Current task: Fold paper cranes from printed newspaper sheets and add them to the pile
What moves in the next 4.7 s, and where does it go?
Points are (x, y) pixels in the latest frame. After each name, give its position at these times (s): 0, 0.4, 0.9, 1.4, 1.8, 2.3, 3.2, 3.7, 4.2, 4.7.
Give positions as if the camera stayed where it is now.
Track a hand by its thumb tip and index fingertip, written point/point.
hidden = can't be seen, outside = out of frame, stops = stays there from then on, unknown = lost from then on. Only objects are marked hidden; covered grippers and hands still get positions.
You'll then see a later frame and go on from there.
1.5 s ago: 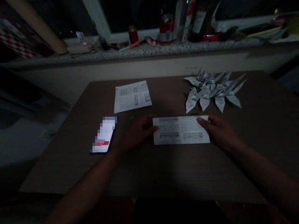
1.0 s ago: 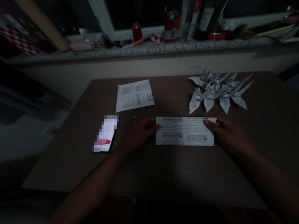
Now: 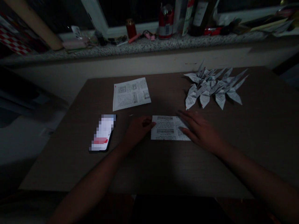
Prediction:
folded printed paper sheet: (176, 128) (174, 128) (174, 128) (174, 128) (175, 128) (175, 128) (175, 128) (166, 126) (166, 124) (167, 126)
left hand: (155, 123)/(155, 121) (156, 123)/(156, 120) (174, 151)/(179, 139) (165, 157)/(173, 139) (156, 157)/(163, 140) (172, 156)/(179, 140) (163, 155)/(168, 138) (168, 153)/(166, 131) (164, 147)/(164, 131) (162, 144)/(163, 131)
right hand: (183, 130)/(178, 114) (180, 133)/(174, 118) (179, 134)/(174, 118) (178, 138)/(174, 118) (178, 137)/(174, 117) (177, 137)/(174, 118) (187, 137)/(181, 120) (181, 145)/(173, 133) (180, 151)/(173, 136) (183, 138)/(179, 137)

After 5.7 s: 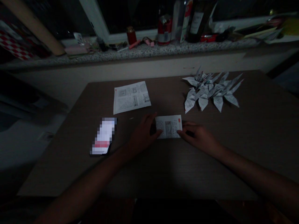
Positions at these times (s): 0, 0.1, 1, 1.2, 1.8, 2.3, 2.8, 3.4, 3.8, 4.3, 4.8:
folded printed paper sheet: (169, 127) (169, 125) (170, 128) (171, 129) (171, 133) (173, 134) (177, 135) (177, 135) (177, 135) (177, 135) (175, 143)
left hand: (160, 129)/(158, 112) (160, 129)/(160, 113) (162, 126)/(161, 117) (162, 128)/(162, 120) (162, 129)/(165, 119) (164, 127)/(165, 125) (164, 127)/(164, 122) (165, 128)/(164, 122) (165, 128)/(162, 120) (164, 128)/(164, 122) (167, 132)/(169, 127)
right hand: (179, 132)/(180, 138) (178, 131)/(182, 137) (177, 130)/(173, 127) (177, 131)/(174, 123) (177, 133)/(176, 117) (178, 127)/(179, 124) (182, 124)/(184, 125) (182, 125)/(185, 125) (182, 125)/(185, 125) (182, 125)/(185, 125) (179, 131)/(176, 131)

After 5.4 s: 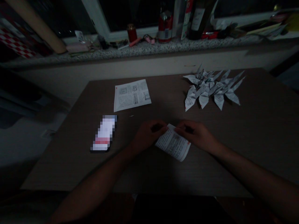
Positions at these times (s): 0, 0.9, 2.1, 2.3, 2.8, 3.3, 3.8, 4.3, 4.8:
folded printed paper sheet: (174, 142) (179, 131) (176, 136) (174, 140) (179, 133) (177, 134) (180, 134) (179, 131) (179, 131)
left hand: (168, 128)/(167, 129) (165, 125)/(163, 127) (166, 126)/(165, 127) (167, 129)/(165, 131) (165, 123)/(165, 130) (166, 124)/(170, 125) stops
right hand: (176, 130)/(177, 133) (182, 120)/(183, 123) (178, 124)/(180, 129) (177, 128)/(178, 131) (184, 119)/(181, 123) (182, 121)/(179, 124) (182, 119)/(179, 123) (184, 117)/(181, 122) (184, 117)/(181, 121)

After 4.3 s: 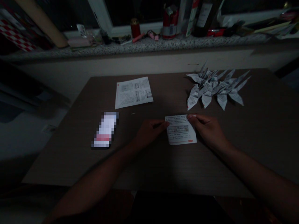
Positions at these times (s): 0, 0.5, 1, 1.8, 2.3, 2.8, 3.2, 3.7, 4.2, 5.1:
folded printed paper sheet: (180, 129) (181, 129) (181, 128) (181, 125) (180, 123) (170, 123) stops
left hand: (169, 123)/(172, 127) (169, 122)/(172, 124) (172, 127)/(173, 132) (171, 128)/(171, 135) (170, 129)/(170, 138) (159, 119)/(159, 117) (169, 134)/(169, 121) (169, 135)/(170, 120) (169, 134)/(170, 119) (165, 133)/(169, 119)
right hand: (187, 116)/(183, 121) (187, 116)/(183, 120) (188, 115)/(184, 119) (190, 113)/(186, 118) (190, 112)/(186, 116) (182, 124)/(181, 120) (182, 124)/(181, 121) (172, 130)/(166, 116) (172, 130)/(167, 115) (174, 129)/(171, 113)

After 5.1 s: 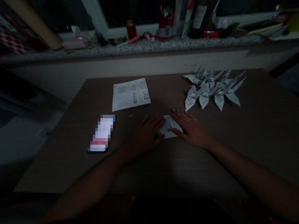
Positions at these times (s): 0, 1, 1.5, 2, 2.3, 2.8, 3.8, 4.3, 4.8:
folded printed paper sheet: (169, 126) (166, 125) (168, 121) (168, 120) (164, 120) (164, 121) (163, 123) stops
left hand: (163, 135)/(167, 121) (158, 130)/(163, 124) (159, 130)/(152, 108) (151, 127)/(164, 120) (161, 136)/(168, 127) (163, 139)/(167, 128) (165, 143)/(170, 134) stops
right hand: (173, 130)/(169, 114) (175, 133)/(171, 127) (181, 119)/(183, 119) (185, 117)/(184, 112) (181, 123)/(179, 117) (187, 123)/(183, 121) (174, 124)/(170, 122) (173, 125)/(168, 119) (173, 128)/(167, 118)

